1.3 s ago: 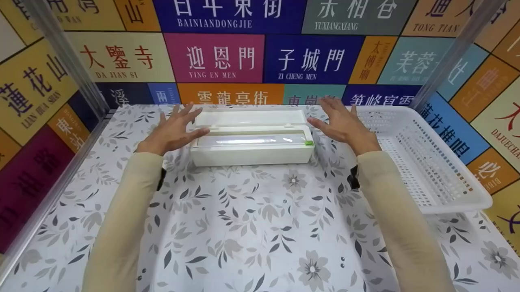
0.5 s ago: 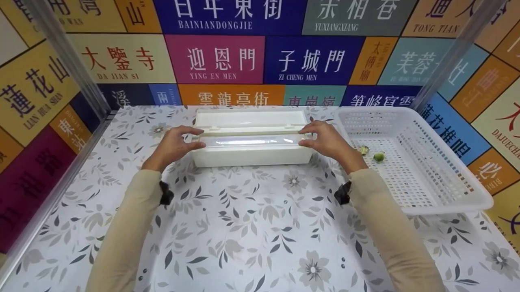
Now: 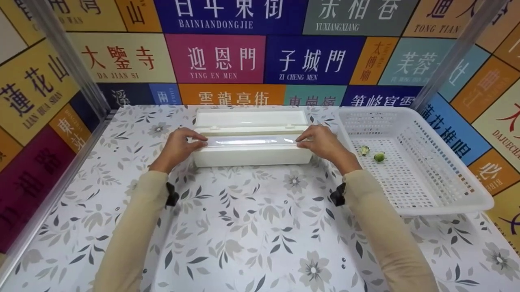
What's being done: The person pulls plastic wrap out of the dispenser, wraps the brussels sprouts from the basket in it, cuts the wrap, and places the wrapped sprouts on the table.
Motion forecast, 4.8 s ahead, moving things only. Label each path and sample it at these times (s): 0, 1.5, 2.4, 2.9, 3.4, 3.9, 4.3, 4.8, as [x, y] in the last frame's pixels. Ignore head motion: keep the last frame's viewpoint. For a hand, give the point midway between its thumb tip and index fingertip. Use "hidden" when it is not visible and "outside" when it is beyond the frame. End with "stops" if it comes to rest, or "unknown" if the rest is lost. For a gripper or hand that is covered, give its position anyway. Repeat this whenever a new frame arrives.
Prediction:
clear plastic wrap sheet: [252, 142] [251, 137] [251, 131] [251, 128] [251, 122] [251, 114] [252, 110] [252, 103]
left hand: [211, 138] [207, 120] [204, 107] [204, 101] [200, 92] [196, 77] [194, 69] [192, 58]
right hand: [302, 140] [306, 120] [308, 110] [306, 113] [310, 97] [312, 81] [315, 72] [320, 63]

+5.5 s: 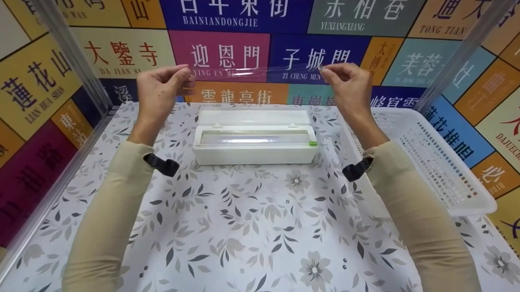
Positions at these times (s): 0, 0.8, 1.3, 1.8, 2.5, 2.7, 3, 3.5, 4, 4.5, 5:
clear plastic wrap sheet: [256, 105] [257, 125] [257, 146] [258, 164] [258, 179] [259, 179] [259, 180] stops
left hand: [195, 65] [194, 105] [197, 140] [200, 177] [212, 203] [212, 200] [212, 202] [212, 208] stops
right hand: [326, 66] [335, 98] [333, 130] [330, 161] [320, 197] [320, 197] [318, 200] [315, 202] [316, 200] [319, 192] [342, 165]

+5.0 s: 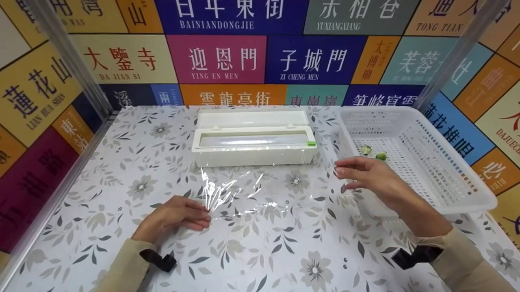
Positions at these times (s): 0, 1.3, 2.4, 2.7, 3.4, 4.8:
green brussels sprout: [381, 157] [381, 157] [381, 157] [381, 157] [381, 157] [391, 130]
right hand: [340, 164] [396, 106] [396, 134] [395, 141] [386, 150] [395, 124]

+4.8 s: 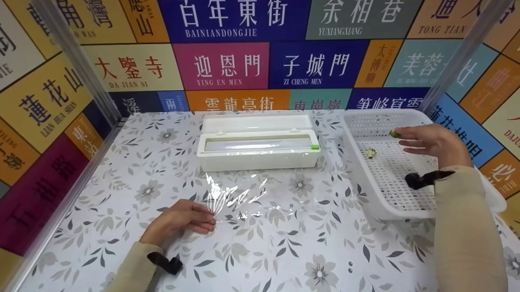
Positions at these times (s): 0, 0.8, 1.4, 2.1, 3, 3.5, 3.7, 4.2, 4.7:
green brussels sprout: [394, 133] [375, 117] [339, 124] [299, 147] [267, 192] [265, 205] [265, 206] [271, 205] [276, 205]
right hand: [399, 126] [381, 110] [346, 119] [306, 141] [274, 186] [270, 199] [270, 200] [280, 194] [301, 195]

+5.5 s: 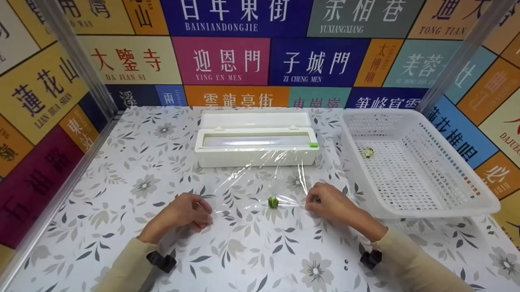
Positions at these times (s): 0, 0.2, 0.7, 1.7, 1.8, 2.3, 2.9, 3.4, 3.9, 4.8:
clear plastic wrap sheet: [258, 183] [258, 183] [257, 182] [260, 179] [260, 179] [260, 175] [261, 169] [262, 167] stops
green brussels sprout: [273, 202] [273, 202] [273, 202] [275, 198] [275, 198] [273, 196] [275, 191] [274, 187] [275, 186] [274, 178]
left hand: [216, 212] [217, 212] [217, 208] [254, 192] [260, 193] [274, 193] [278, 188] [276, 183] [275, 180] [277, 176]
right hand: [313, 203] [313, 198] [313, 194] [287, 191] [284, 193] [281, 194] [281, 184] [278, 185] [280, 186] [280, 176]

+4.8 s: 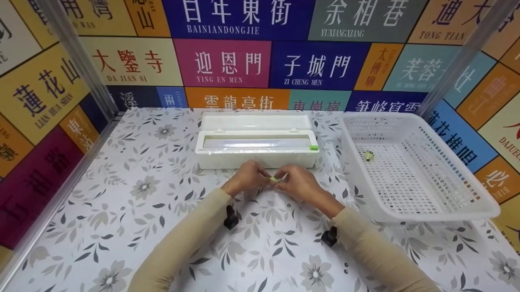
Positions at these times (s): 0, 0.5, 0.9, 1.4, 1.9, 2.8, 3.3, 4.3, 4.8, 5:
clear plastic wrap sheet: [264, 165] [265, 165] [266, 164] [268, 163] [269, 164] [273, 175] stops
green brussels sprout: [274, 180] [273, 176] [273, 173] [273, 171] [273, 169] [273, 171] hidden hidden hidden hidden
left hand: [277, 178] [276, 173] [277, 169] [279, 166] [275, 162] [300, 131] [313, 137] [316, 143] stops
right hand: [280, 179] [279, 174] [279, 170] [280, 168] [285, 162] [313, 139] [314, 144] stops

